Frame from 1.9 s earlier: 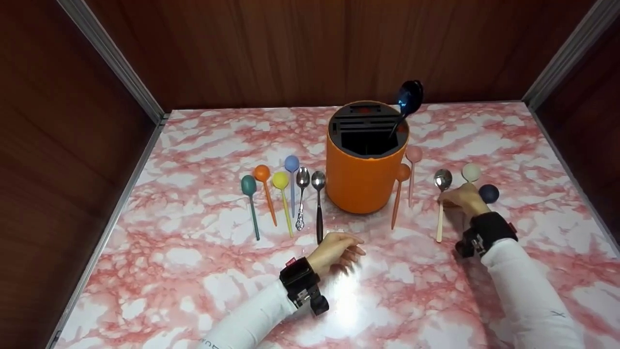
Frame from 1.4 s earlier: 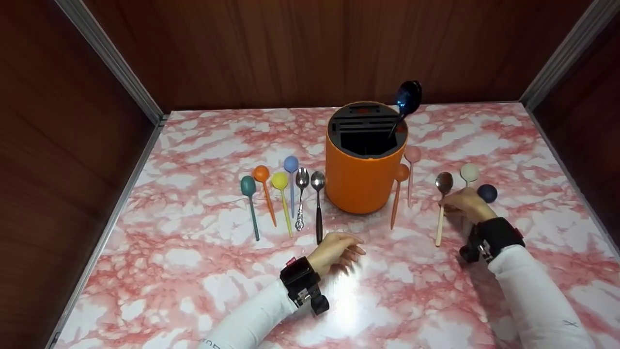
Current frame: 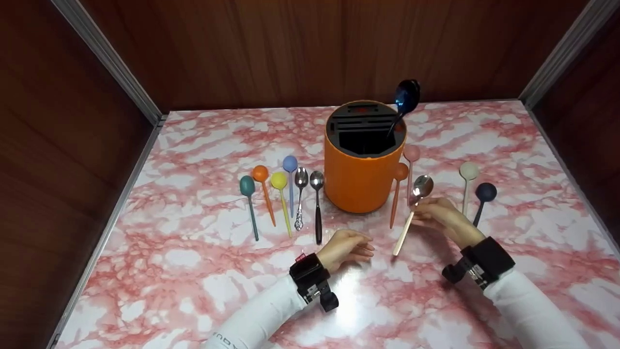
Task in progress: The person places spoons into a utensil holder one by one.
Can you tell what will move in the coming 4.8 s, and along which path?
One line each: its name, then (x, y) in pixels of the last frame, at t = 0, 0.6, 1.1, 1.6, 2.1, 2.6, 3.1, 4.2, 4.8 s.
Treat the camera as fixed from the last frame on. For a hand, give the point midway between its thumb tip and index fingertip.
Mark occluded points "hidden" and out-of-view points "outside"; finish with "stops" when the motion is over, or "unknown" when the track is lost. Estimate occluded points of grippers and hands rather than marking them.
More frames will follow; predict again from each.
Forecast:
metal spoon with cream handle: (412, 214) (401, 220) (397, 223) (400, 221) (404, 213) (407, 202) (410, 190) (415, 154) (419, 131)
left hand: (375, 238) (384, 243) (389, 246) (390, 244) (394, 237) (397, 229) (399, 217) (398, 182) (389, 168)
right hand: (416, 206) (405, 211) (403, 214) (405, 211) (411, 203) (414, 191) (418, 178) (424, 140) (426, 122)

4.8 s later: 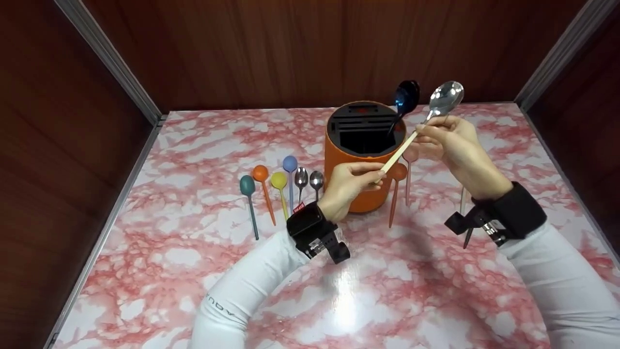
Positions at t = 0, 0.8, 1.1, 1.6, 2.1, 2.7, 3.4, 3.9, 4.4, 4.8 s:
metal spoon with cream handle: (418, 131) (430, 111) (432, 105) (428, 106) (419, 112) (408, 122) (383, 134) stops
left hand: (389, 167) (377, 186) (367, 201) (358, 213) (356, 216) (356, 219) (355, 221) stops
right hand: (425, 122) (437, 102) (438, 98) (434, 99) (424, 106) (412, 116) (418, 120) (442, 128) (456, 145) (469, 156)

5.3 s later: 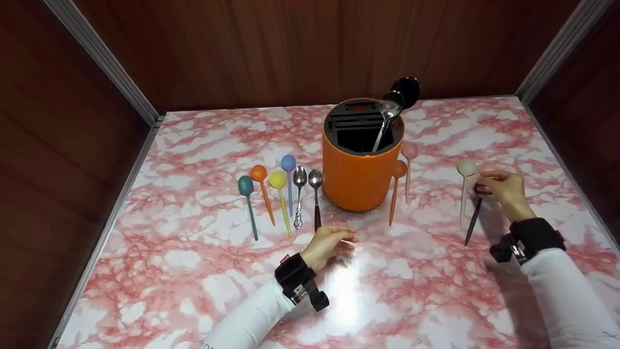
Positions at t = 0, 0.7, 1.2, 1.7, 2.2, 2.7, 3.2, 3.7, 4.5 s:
navy plastic spoon: (476, 212) (476, 211) (476, 211) (469, 211) (455, 207) (437, 210) (420, 213) (401, 222) (397, 221)
left hand: (360, 231) (361, 232) (361, 233) (362, 232) (363, 232) (370, 231) (379, 233) (390, 237) (394, 243)
right hand: (483, 174) (484, 193) (480, 195) (475, 195) (462, 190) (443, 191) (425, 196) (408, 203) (404, 204)

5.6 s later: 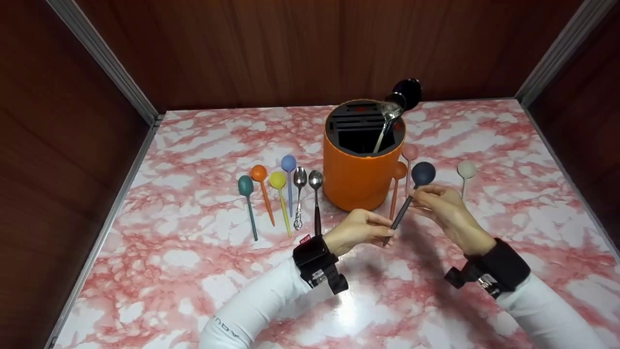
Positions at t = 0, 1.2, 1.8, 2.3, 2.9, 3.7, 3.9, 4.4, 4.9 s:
navy plastic spoon: (406, 204) (413, 178) (419, 155) (419, 143) (425, 125) (432, 102) (430, 103) (419, 110) (408, 120)
left hand: (399, 227) (403, 204) (403, 185) (400, 174) (390, 172) (370, 190) (367, 193) (362, 199) (357, 204)
right hand: (418, 189) (424, 160) (426, 141) (427, 129) (436, 111) (445, 90) (442, 92) (430, 99) (422, 110)

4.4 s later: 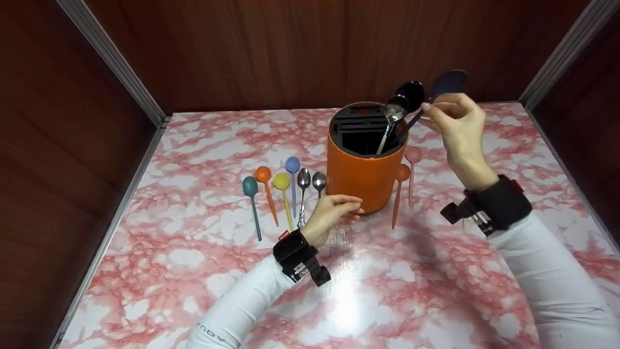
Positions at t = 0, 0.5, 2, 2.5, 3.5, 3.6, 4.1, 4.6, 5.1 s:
navy plastic spoon: (421, 112) (411, 122) (393, 134) stops
metal spoon with dark brown handle: (320, 195) (320, 195) (320, 195) (320, 195) (322, 207) stops
left hand: (365, 200) (360, 205) (335, 198) (330, 190) (323, 193) stops
right hand: (433, 102) (425, 112) (419, 167) (416, 181) (418, 192) (417, 192) (418, 194) (416, 199) (412, 203)

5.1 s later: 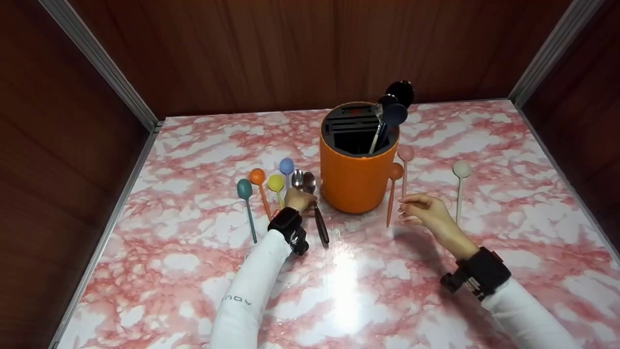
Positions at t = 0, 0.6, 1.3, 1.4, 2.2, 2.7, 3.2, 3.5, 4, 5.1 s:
metal spoon with dark brown handle: (316, 208) (318, 210) (331, 211) (331, 212) (335, 214) (338, 213) (341, 208) (343, 203) (343, 191) (341, 157)
left hand: (319, 195) (322, 197) (333, 200) (334, 200) (337, 203) (338, 200) (340, 196) (342, 190) (342, 178) (340, 144)
right hand: (406, 201) (395, 208) (377, 222) (374, 224) (361, 233) (364, 233) (369, 229) (373, 225) (374, 214) (375, 182)

